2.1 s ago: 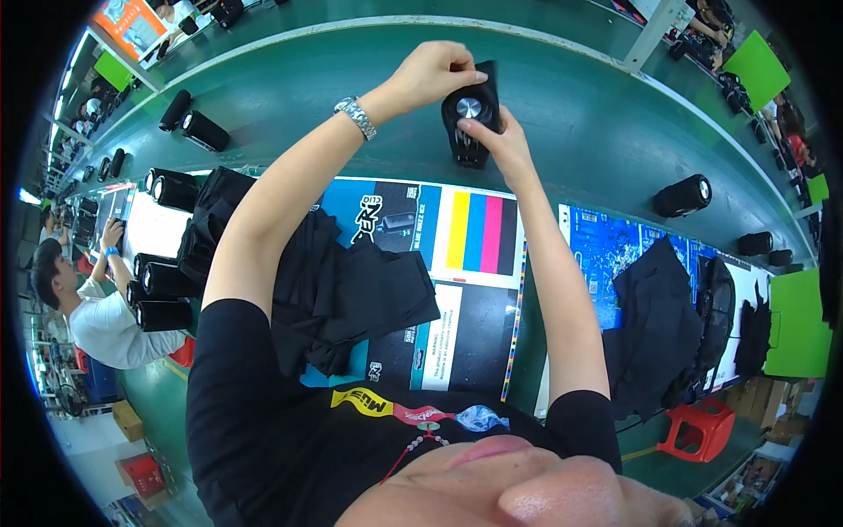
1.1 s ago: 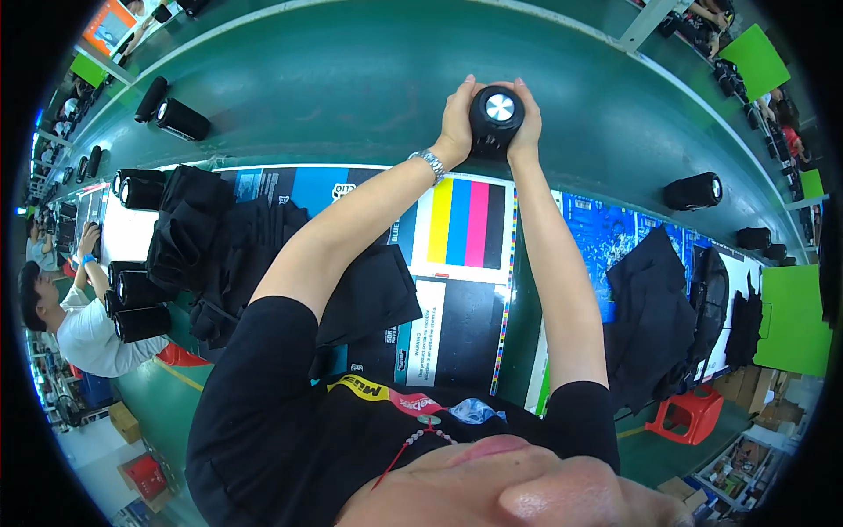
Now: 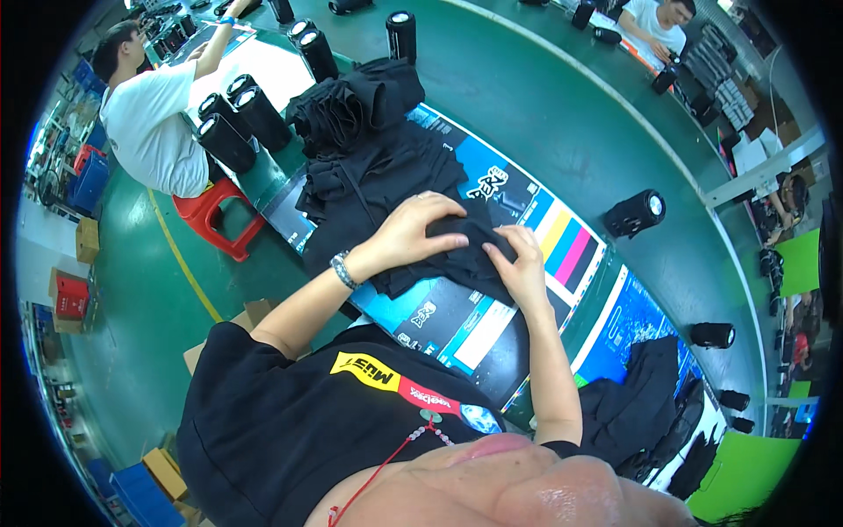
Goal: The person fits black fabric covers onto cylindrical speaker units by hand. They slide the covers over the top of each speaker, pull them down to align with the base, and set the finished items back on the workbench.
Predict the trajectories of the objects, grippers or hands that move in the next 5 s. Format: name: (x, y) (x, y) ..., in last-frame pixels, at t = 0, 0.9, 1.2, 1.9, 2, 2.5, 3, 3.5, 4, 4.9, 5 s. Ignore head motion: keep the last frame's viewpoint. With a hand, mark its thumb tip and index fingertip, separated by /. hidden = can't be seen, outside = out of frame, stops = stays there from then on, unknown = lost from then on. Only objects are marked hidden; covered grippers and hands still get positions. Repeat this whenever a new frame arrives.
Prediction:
black cylindrical speaker: (402, 37) (402, 37) (402, 37) (402, 37) (402, 37) (402, 37) (402, 37) (402, 37) (402, 37) (557, 135) (557, 136)
black fabric cover: (472, 244) (513, 223) (527, 228) (529, 230) (531, 229) (527, 230) (520, 218) (511, 185) (478, 58) (558, 124) (556, 128)
black fabric cover: hidden hidden hidden hidden hidden hidden (515, 279) (545, 231) (491, 105) (577, 177) (575, 174)
left hand: (460, 239)/(462, 214) (511, 212)/(514, 212) (527, 209)/(533, 195) (532, 209)/(538, 190) (532, 212)/(534, 191) (513, 184)/(523, 195) (532, 187)/(537, 180) (509, 142)/(521, 152) (471, 36)/(468, 37) (543, 109)/(543, 112) (542, 111)/(537, 114)
right hand: (487, 247)/(496, 233) (523, 231)/(537, 204) (528, 236)/(525, 216) (549, 225)/(538, 206) (542, 229)/(539, 208) (558, 219)/(543, 209) (550, 217)/(535, 212) (562, 164)/(555, 158) (504, 58)/(507, 61) (580, 125)/(578, 131) (579, 129)/(578, 133)

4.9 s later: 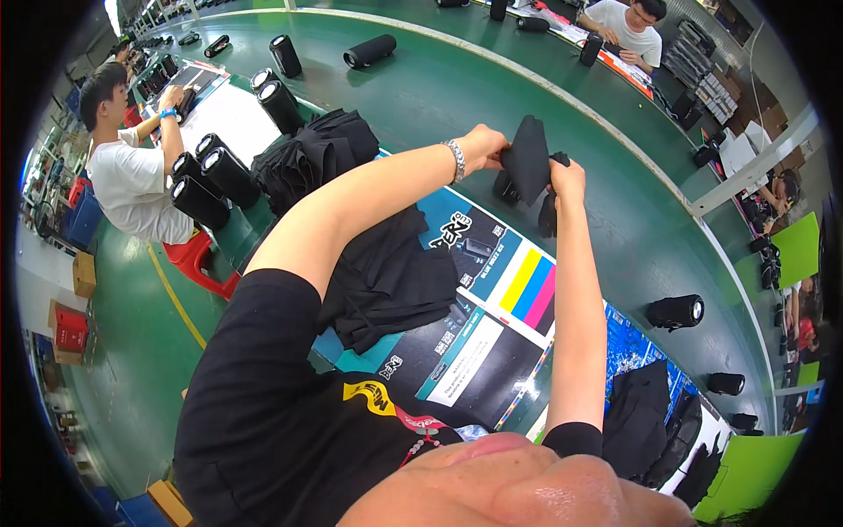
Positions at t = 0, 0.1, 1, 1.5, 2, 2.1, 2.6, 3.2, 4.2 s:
black cylindrical speaker: (514, 182) (516, 183) (536, 179) (558, 191) (595, 204) (606, 196) (595, 205) (612, 226) (613, 231)
black fabric cover: (527, 158) (526, 162) (537, 187) (554, 200) (574, 204) (580, 183) (593, 181) (615, 204) (612, 223)
black fabric cover: (549, 211) (548, 207) (553, 236) (565, 253) (570, 243) (555, 247) (541, 238) (565, 261) hidden
left hand: (510, 144)/(510, 146) (508, 145)/(504, 149) (538, 161)/(533, 157) (540, 180)/(543, 172) (573, 194)/(564, 160) (561, 161)/(549, 145) (559, 159)/(561, 143) (601, 183)/(594, 174) (597, 174)/(612, 201)
right hand: (550, 157)/(549, 162) (550, 160)/(549, 163) (562, 188)/(557, 195) (567, 214)/(565, 216) (585, 200)/(590, 213) (591, 196)/(582, 211) (541, 203)/(580, 193) (575, 207)/(590, 207) (624, 187)/(612, 195)

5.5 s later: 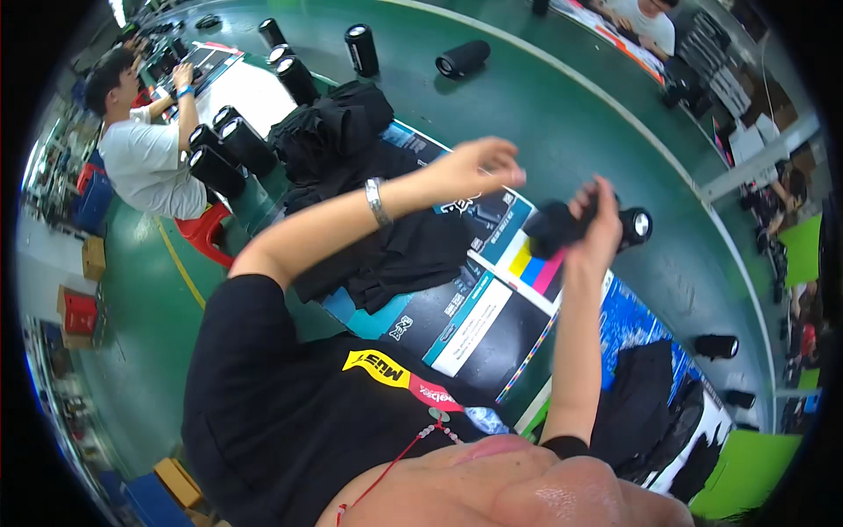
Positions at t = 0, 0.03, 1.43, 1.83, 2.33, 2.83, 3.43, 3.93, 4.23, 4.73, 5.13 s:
black cylindrical speaker: (361, 50) (361, 50) (361, 50) (361, 50) (361, 50) (361, 50) (361, 50) (361, 50) (478, 135) (518, 149) (523, 164)
black fabric cover: (557, 227) (542, 218) (513, 177) (513, 183) (492, 189) (459, 178) (415, 62) (464, 80) (525, 117) (515, 127) (535, 158)
black fabric cover: hidden hidden (486, 239) (496, 238) (486, 250) (480, 226) (440, 107) (472, 126) (532, 179) (553, 184) (560, 209)
left hand: (512, 153)/(507, 135) (519, 183)/(515, 162) (497, 159)/(506, 148) (506, 170)/(509, 159) (489, 170)/(485, 165) (437, 130)/(457, 139) (402, 36)/(404, 40) (453, 58)/(455, 61) (514, 100)/(514, 104) (496, 119)/(494, 121) (517, 138)/(510, 145)
right hand: (618, 189)/(610, 192) (595, 175)/(587, 177) (518, 171)/(507, 162) (522, 172)/(524, 163) (489, 195)/(493, 173) (492, 148)/(489, 145) (436, 48)/(441, 49) (489, 66)/(490, 70) (554, 115)/(547, 117) (544, 136)/(544, 140) (554, 156)/(550, 164)

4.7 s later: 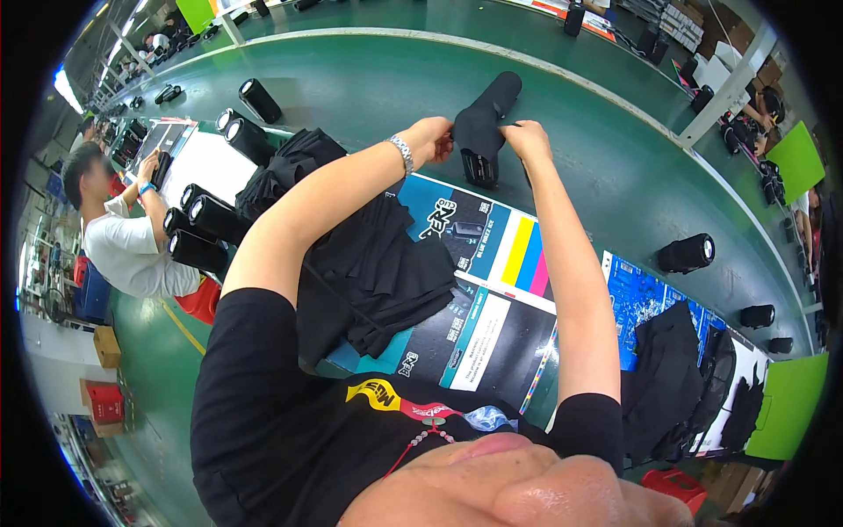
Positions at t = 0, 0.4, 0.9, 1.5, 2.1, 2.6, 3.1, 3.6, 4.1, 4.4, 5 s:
black cylindrical speaker: (479, 155) (489, 171) (503, 163) (524, 167) (541, 174) (554, 160) (540, 169) (549, 175) (562, 186) (584, 195) (608, 216)
black fabric cover: (478, 129) (505, 156) (515, 159) (525, 175) (534, 181) (540, 159) (543, 148) (562, 151) (571, 166) (585, 193) (604, 219)
black fabric cover: (529, 178) (541, 202) (546, 209) (554, 217) (552, 221) (525, 211) (545, 220) (558, 221) (582, 212) (577, 227) (609, 228)
left hand: (457, 127)/(455, 130) (482, 141)/(476, 150) (521, 121)/(523, 136) (509, 151)/(515, 144) (554, 138)/(547, 124) (514, 138)/(518, 136) (554, 133)/(549, 128) (569, 142)/(562, 136) (549, 105)/(569, 126) (571, 135)/(593, 160) (551, 146)/(559, 158)
right hand: (509, 132)/(510, 136) (522, 150)/(521, 159) (535, 158)/(534, 165) (543, 174)/(541, 179) (554, 188)/(557, 185) (566, 150)/(556, 152) (524, 177)/(555, 156) (550, 168)/(563, 165) (599, 146)/(590, 152) (604, 153)/(591, 161) (657, 199)/(638, 196)

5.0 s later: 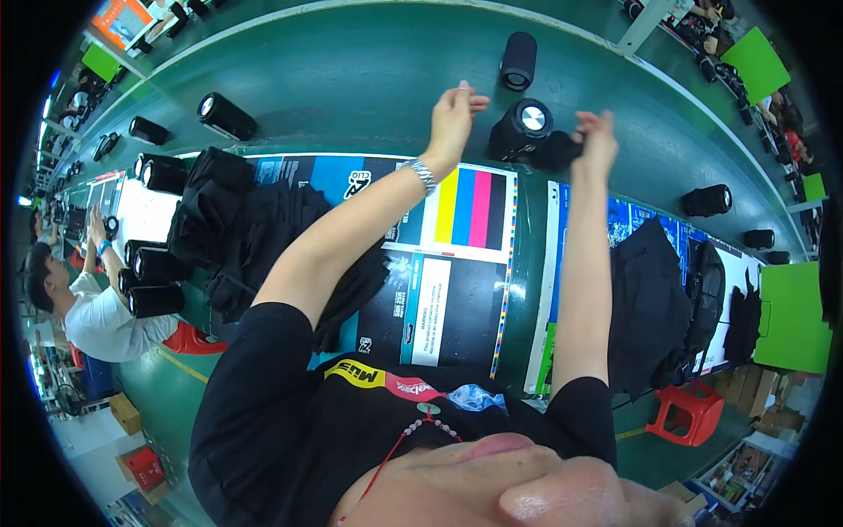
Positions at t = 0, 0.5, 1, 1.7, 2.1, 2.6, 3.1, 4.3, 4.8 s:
black cylindrical speaker: (227, 116) (227, 116) (227, 116) (227, 116) (227, 116) (227, 116) (360, 130) (403, 112) (413, 103)
black fabric cover: (557, 153) (473, 120) (365, 152) (310, 157) (259, 110) (299, 81) (400, 90) (419, 120) (424, 107)
left hand: (466, 81)/(480, 90) (460, 110)/(460, 104) (354, 128)/(361, 107) (269, 134)/(279, 137) (231, 96)/(245, 91) (275, 66)/(280, 66) (370, 71)/(372, 79) (401, 99)/(408, 82) (377, 54)/(434, 70)
right hand: (605, 112)/(583, 112) (529, 68)/(491, 82) (382, 112)/(369, 94) (322, 108)/(310, 115) (273, 86)/(272, 91) (320, 57)/(324, 62) (421, 72)/(414, 79) (445, 112)/(447, 114) (461, 99)/(444, 106)

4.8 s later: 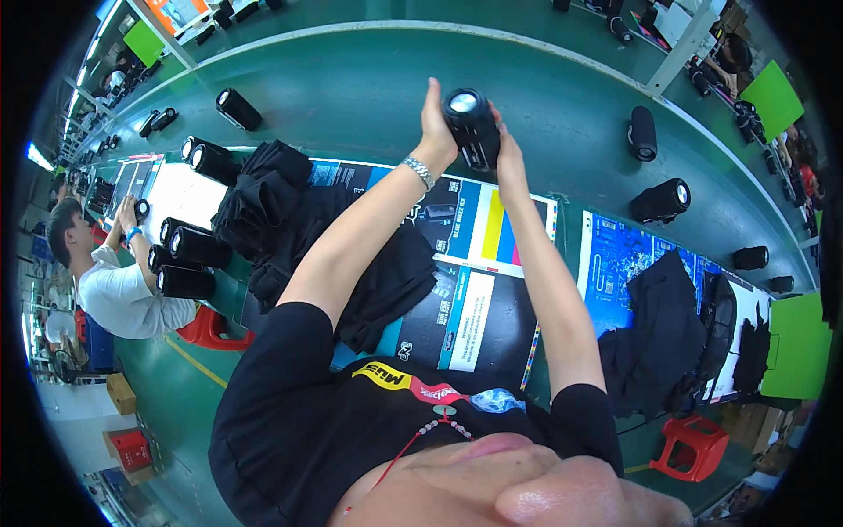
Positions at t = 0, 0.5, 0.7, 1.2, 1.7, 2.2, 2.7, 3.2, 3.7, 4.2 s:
black cylindrical speaker: (472, 128) (484, 140) (476, 139) (530, 130) (530, 133) (532, 138) (544, 144) (551, 147) (578, 155) (578, 155)
black fabric cover: (473, 133) (483, 138) (478, 140) (525, 107) (526, 111) (538, 111) (547, 131) (550, 154) (550, 162) (551, 176)
left hand: (435, 79)/(485, 100) (433, 98)/(495, 98) (431, 105)/(485, 99) (461, 77)/(469, 79) (521, 98)/(508, 103) (542, 103)/(536, 98) (519, 85)/(551, 109) (527, 105)/(545, 129) (378, 146)/(399, 142) (343, 246)/(340, 236)
right hand: (505, 129)/(489, 134) (522, 138)/(480, 145) (526, 132)/(480, 152) (507, 126)/(544, 108) (502, 124)/(543, 110) (533, 122)/(552, 109) (575, 92)/(544, 99) (567, 125)/(558, 126) (543, 152)/(539, 152) (412, 251)/(402, 239)

